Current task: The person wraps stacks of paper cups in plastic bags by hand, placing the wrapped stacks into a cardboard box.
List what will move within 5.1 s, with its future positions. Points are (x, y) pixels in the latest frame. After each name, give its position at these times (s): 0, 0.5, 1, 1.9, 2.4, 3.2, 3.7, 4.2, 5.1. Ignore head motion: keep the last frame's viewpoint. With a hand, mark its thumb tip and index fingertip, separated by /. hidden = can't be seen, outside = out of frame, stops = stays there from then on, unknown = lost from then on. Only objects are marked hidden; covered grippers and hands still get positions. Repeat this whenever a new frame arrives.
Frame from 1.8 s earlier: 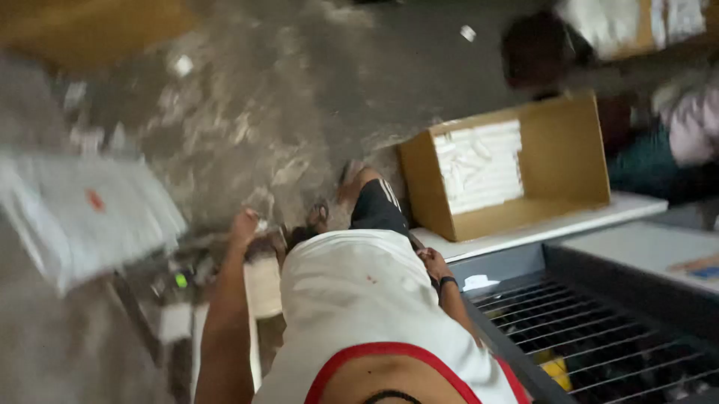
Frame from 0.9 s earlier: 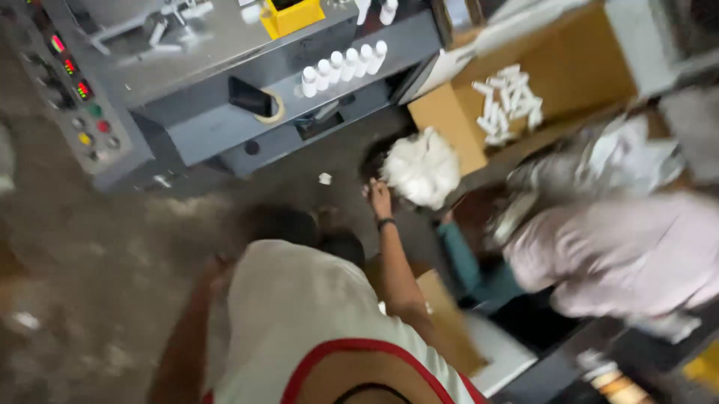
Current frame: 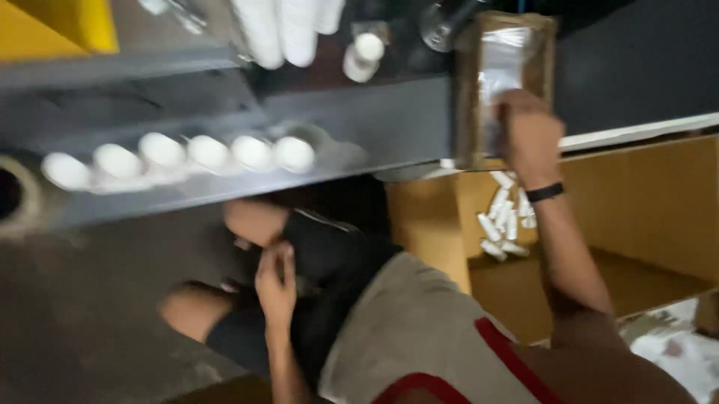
short stack of paper cups: (299, 153) (299, 153) (299, 153) (244, 101) (322, 172) (437, 182) hidden hidden hidden
clear plastic bag: (502, 101) (461, 126) (298, 198) (308, 92) (346, 167) (437, 192) hidden hidden hidden
clear plastic bag: hidden hidden hidden hidden hidden (535, 54) (522, 61) (454, 97) (331, 163)
left hand: (288, 252)/(286, 247) (439, 125)/(447, 102) (289, 226)/(287, 225) (311, 121)/(310, 93) (323, 170)/(321, 154) (417, 209)/(421, 186) (304, 281)/(361, 205) (310, 321)/(383, 268) (313, 187)/(313, 176)
right hand: (510, 108)/(503, 101) (450, 131)/(464, 110) (319, 210)/(326, 192) (323, 69)/(310, 56) (306, 217)/(308, 208) (525, 59)/(534, 50) (524, 71)/(525, 64) (524, 77)/(523, 70) (333, 175)/(336, 146)

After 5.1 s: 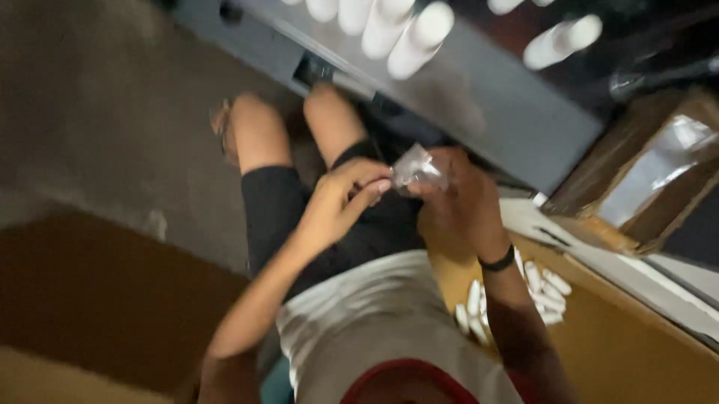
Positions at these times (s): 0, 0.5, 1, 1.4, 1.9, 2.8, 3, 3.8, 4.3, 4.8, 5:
short stack of paper cups: (420, 40) (420, 40) (420, 40) (420, 40) (420, 40) (436, 181) (389, 167) hidden hidden hidden hidden
clear plastic bag: (416, 171) (352, 219) (341, 223) (332, 178) (361, 156) (420, 180) (409, 168) hidden hidden hidden hidden
clear plastic bag: hidden hidden hidden hidden hidden hidden hidden (377, 193) (352, 184) (364, 145) (409, 33)
left hand: (383, 186)/(386, 173) (355, 209)/(353, 208) (322, 216)/(321, 223) (350, 209)/(344, 206) (375, 166)/(371, 161) (387, 180)/(382, 157) (386, 192)/(392, 162) (378, 196)/(371, 200) (357, 215)/(352, 214) (362, 156)/(360, 153) (383, 64)/(392, 34)
right hand: (412, 185)/(431, 155) (338, 255)/(351, 188) (357, 227)/(365, 223) (375, 217)/(379, 216) (381, 185)/(382, 180) (333, 230)/(346, 215) (410, 171)/(405, 156) (367, 226)/(377, 199) (360, 227)/(368, 212) (371, 181)/(362, 169) (432, 10)/outside

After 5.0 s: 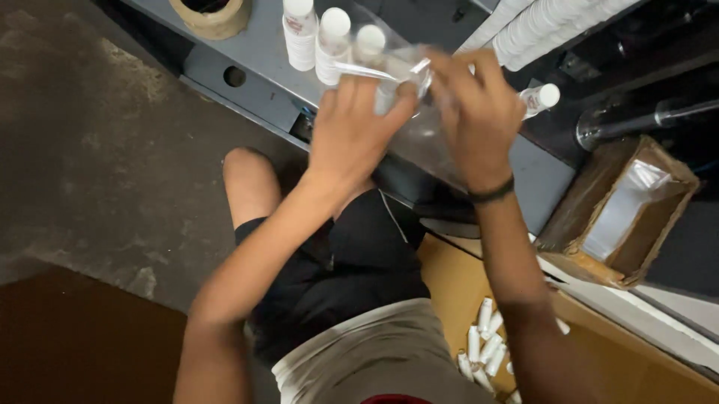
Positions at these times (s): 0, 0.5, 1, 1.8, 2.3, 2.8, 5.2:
short stack of paper cups: (390, 90) (423, 226) (379, 241) hidden hidden hidden hidden
clear plastic bag: (410, 95) (416, 224) (388, 230) hidden hidden hidden hidden
clear plastic bag: hidden hidden hidden (385, 209) (330, 185) (368, 21) hidden
left hand: (389, 120)/(397, 96) (372, 203)/(368, 191) (386, 236)/(387, 217) (377, 243)/(367, 242) (365, 205)/(372, 221) (359, 111)/(372, 91) (440, 225)/(436, 209)
right hand: (429, 78)/(428, 56) (333, 260)/(342, 247) (398, 227)/(404, 202) (364, 264)/(381, 239) (362, 227)/(363, 222) (386, 61)/(387, 45) unknown

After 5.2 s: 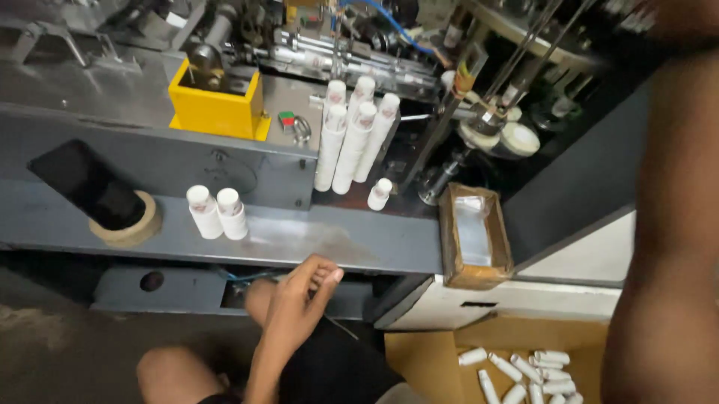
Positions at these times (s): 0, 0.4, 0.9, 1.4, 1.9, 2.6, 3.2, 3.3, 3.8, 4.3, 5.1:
long stack of paper cups: hidden (291, 254) (293, 172) (283, 165) (301, 195) (279, 166) (292, 190) (292, 191) (313, 217) (302, 217) (297, 225)
left hand: (337, 275)/(333, 269) (228, 224)/(207, 191) (270, 234)/(238, 227) (265, 225)/(233, 222) (290, 231)/(257, 223) (266, 222)/(233, 217) (290, 226)/(253, 222) (290, 228)/(256, 220) (317, 242)/(282, 229) (308, 231)/(279, 224) (321, 235)/(291, 230)
right hand: (548, 50)/outside (380, 283)/(351, 234) (272, 175)/(281, 131) (265, 198)/(264, 165) (285, 224)/(283, 191) (245, 211)/(238, 192) (280, 204)/(288, 166) (275, 215)/(277, 177) (305, 230)/(309, 198) (365, 208)/(376, 186) (404, 127)/(434, 97)

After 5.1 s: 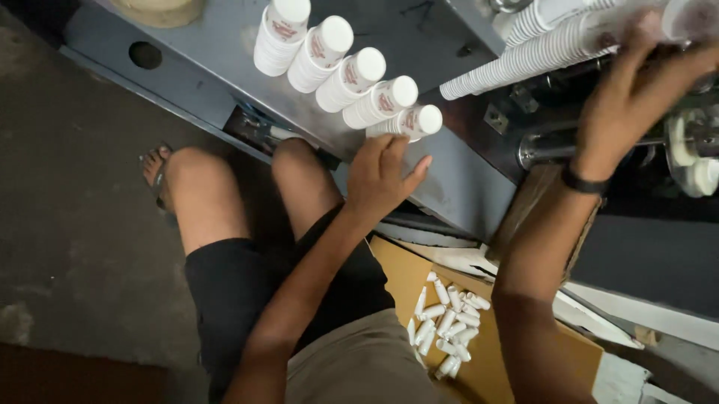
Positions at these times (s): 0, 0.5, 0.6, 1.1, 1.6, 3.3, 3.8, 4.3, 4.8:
long stack of paper cups: (550, 54) (530, 142) (526, 144) (575, 161) (570, 168) hidden hidden hidden hidden
long stack of paper cups: hidden (541, 62) (541, 62) (541, 62) (541, 62) hidden (561, 193) (580, 198) (536, 208)
left hand: (427, 159)/(403, 137) (431, 175)/(410, 148) (430, 169)/(409, 144) (439, 173)/(412, 150) (444, 184)/(418, 159) (443, 213)/(437, 200) (458, 208)/(448, 187) (459, 207)/(451, 187) (471, 225)/(470, 205)
right hand: (624, 68)/(712, 52) (553, 152)/(595, 106) (488, 157)/(539, 104) (508, 163)/(581, 131) (502, 181)/(548, 134) unknown

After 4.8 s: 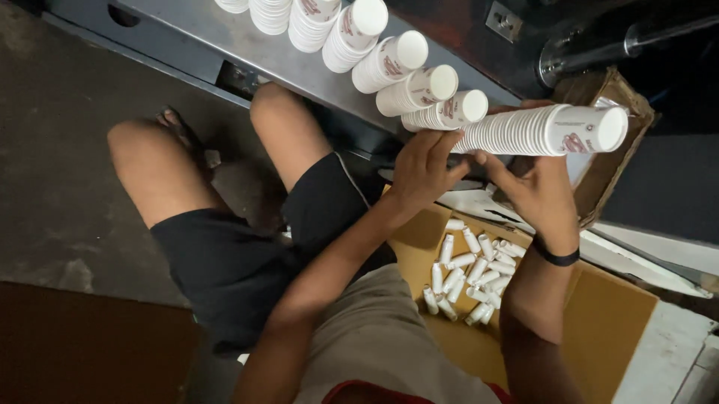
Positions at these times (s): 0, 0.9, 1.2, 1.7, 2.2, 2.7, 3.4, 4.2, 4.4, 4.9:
bunch of clear plastic bags: hidden (600, 153) (597, 155) (510, 243) (299, 266) (271, 231) (275, 224) (274, 227) (274, 224) (257, 219)
long stack of paper cups: (539, 130) (516, 51) (516, 51) (516, 51) hidden hidden hidden hidden hidden hidden
left hand: (468, 160)/(458, 133) (444, 159)/(432, 143) (446, 164)/(436, 147) (518, 270)/(520, 234) (321, 270)/(276, 223) (275, 252)/(275, 239) (264, 244)/(259, 230) (242, 249)/(248, 241) (228, 252)/(240, 239) (206, 261)/(221, 243)
right hand: (483, 159)/(501, 128) (601, 141)/(620, 127) (591, 161)/(598, 156) (505, 257)/(510, 247) (326, 254)/(317, 251) (283, 244)/(290, 193) (288, 210)/(287, 193) (291, 208)/(286, 204) (298, 199)/(290, 197) (310, 189)/(297, 175)

